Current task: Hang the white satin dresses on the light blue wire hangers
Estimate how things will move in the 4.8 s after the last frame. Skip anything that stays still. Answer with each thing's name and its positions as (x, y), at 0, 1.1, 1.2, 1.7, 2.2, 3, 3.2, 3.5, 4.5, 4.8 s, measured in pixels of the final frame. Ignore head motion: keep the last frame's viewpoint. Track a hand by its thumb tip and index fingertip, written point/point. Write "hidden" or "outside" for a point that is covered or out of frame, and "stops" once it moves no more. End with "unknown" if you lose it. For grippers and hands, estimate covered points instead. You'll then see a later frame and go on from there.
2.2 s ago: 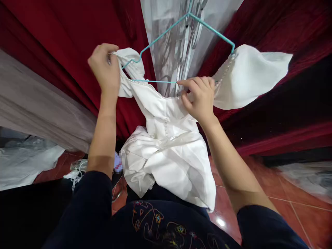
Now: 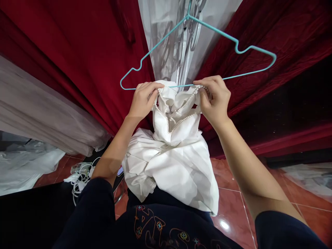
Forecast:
left hand: (158, 89)/(162, 90) (143, 43)/(146, 48) (142, 44)/(148, 47) (140, 75)/(137, 57) (126, 55)/(137, 54) (178, 88)/(182, 91) (176, 87)/(182, 91) (172, 88)/(179, 93) (169, 90)/(176, 97) (167, 91)/(173, 97)
right hand: (200, 88)/(191, 84) (205, 86)/(195, 86) (205, 86)/(195, 86) (202, 87)/(194, 86) (197, 88)/(191, 88) (201, 90)/(193, 88) (225, 91)/(225, 85) (296, 59)/(313, 60) (244, 39)/(247, 29) (214, 53)/(243, 33)

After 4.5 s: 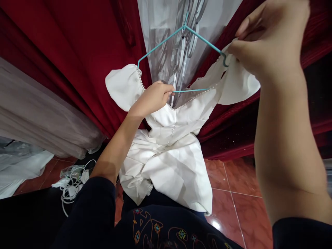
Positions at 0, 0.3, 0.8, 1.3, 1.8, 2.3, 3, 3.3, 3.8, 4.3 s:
left hand: (167, 93)/(173, 100) (165, 94)/(170, 100) (166, 94)/(170, 101) (169, 93)/(176, 96) (138, 73)/(135, 64) (121, 91)/(126, 89) (157, 88)/(162, 91) (154, 89)/(160, 92) (148, 90)/(156, 93) (157, 92)/(165, 92)
right hand: (234, 51)/(237, 42) (209, 61)/(234, 45) (234, 68)/(241, 76) (175, 99)/(173, 92) (177, 97)/(171, 90) (181, 95)/(172, 90) (200, 87)/(201, 72) (233, 68)/(232, 61) (241, 65)/(243, 65) (210, 91)/(207, 91)

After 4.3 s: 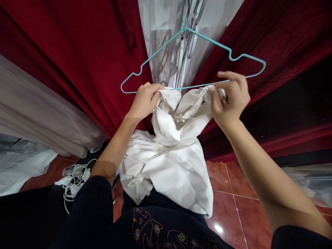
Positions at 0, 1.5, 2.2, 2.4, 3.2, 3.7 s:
light blue wire hanger: (186, 61) (186, 63) (186, 63) (185, 63) (181, 64) (179, 64)
left hand: (157, 93)/(165, 94) (142, 72)/(136, 69) (148, 72)/(143, 64) (162, 79)/(165, 71) (166, 94)/(175, 97) (165, 95)/(173, 97)
right hand: (210, 92)/(207, 92) (194, 89)/(194, 94) (192, 89)/(193, 94) (193, 88)/(194, 93) (260, 60)/(256, 56) (232, 59)/(240, 83)

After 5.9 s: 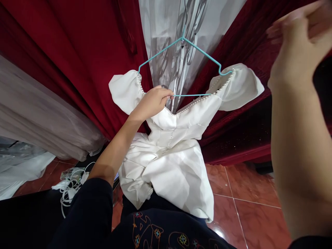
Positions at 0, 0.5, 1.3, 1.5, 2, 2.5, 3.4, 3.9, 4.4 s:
left hand: (165, 97)/(174, 102) (164, 97)/(172, 102) (148, 89)/(150, 75) (122, 75)/(130, 69) (147, 103)/(157, 96) (152, 98)/(164, 94) (154, 98)/(160, 93) (111, 72)/(113, 72) (153, 84)/(155, 71)
right hand: (287, 16)/(264, 29) (218, 80)/(220, 56) (177, 101)/(172, 95) (182, 97)/(177, 96) (181, 98)/(172, 94) (224, 76)/(219, 67) (189, 97)/(184, 93) (192, 97)/(186, 94) (191, 97)/(187, 97)

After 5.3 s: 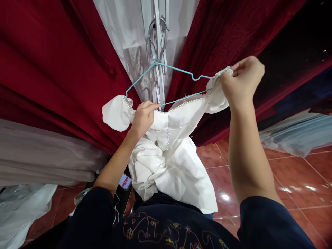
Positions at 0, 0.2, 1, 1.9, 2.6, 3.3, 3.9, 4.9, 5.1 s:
white satin dress: (167, 152) (169, 151) (164, 154) (166, 150) (169, 150) (172, 147) (171, 147) (165, 148) (167, 148)
light blue wire hanger: (159, 86) (161, 86) (158, 89) (160, 86) (160, 86) (156, 86) (160, 85) (165, 84) (165, 84)
left hand: (151, 109)/(162, 106) (152, 109)/(163, 105) (148, 111)/(158, 110) (109, 99)/(112, 98) (134, 116)/(138, 114) (142, 111)/(152, 107) (146, 108)/(155, 106) (99, 96)/(99, 99) (104, 87)/(104, 87)
right hand: (226, 73)/(232, 72) (225, 82)/(231, 78) (191, 102)/(185, 95) (170, 108)/(163, 107) (168, 108)/(162, 106) (189, 86)/(185, 78) (215, 106)/(218, 100) (176, 105)/(172, 104) (176, 106)/(171, 105)

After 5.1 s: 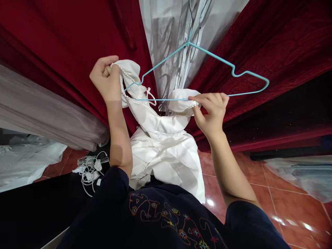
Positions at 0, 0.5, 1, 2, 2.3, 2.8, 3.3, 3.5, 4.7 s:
light blue wire hanger: (188, 73) (188, 74) (189, 74) (185, 74) (184, 74) (181, 74) (179, 73) (181, 72) (178, 74)
left hand: (118, 60)/(117, 61) (132, 80)/(132, 76) (146, 78)/(137, 68) (164, 102)/(176, 102) (163, 101)/(176, 101) (162, 99)/(173, 100) (161, 98)/(171, 99) (161, 98)/(169, 99) (150, 95)/(160, 93)
right hand: (192, 103)/(187, 100) (191, 103)/(187, 100) (191, 103)/(187, 100) (269, 92)/(279, 93) (312, 64)/(316, 73) (237, 61)/(240, 53) (188, 103)/(185, 97) (188, 102)/(185, 96) (193, 99)/(193, 92)

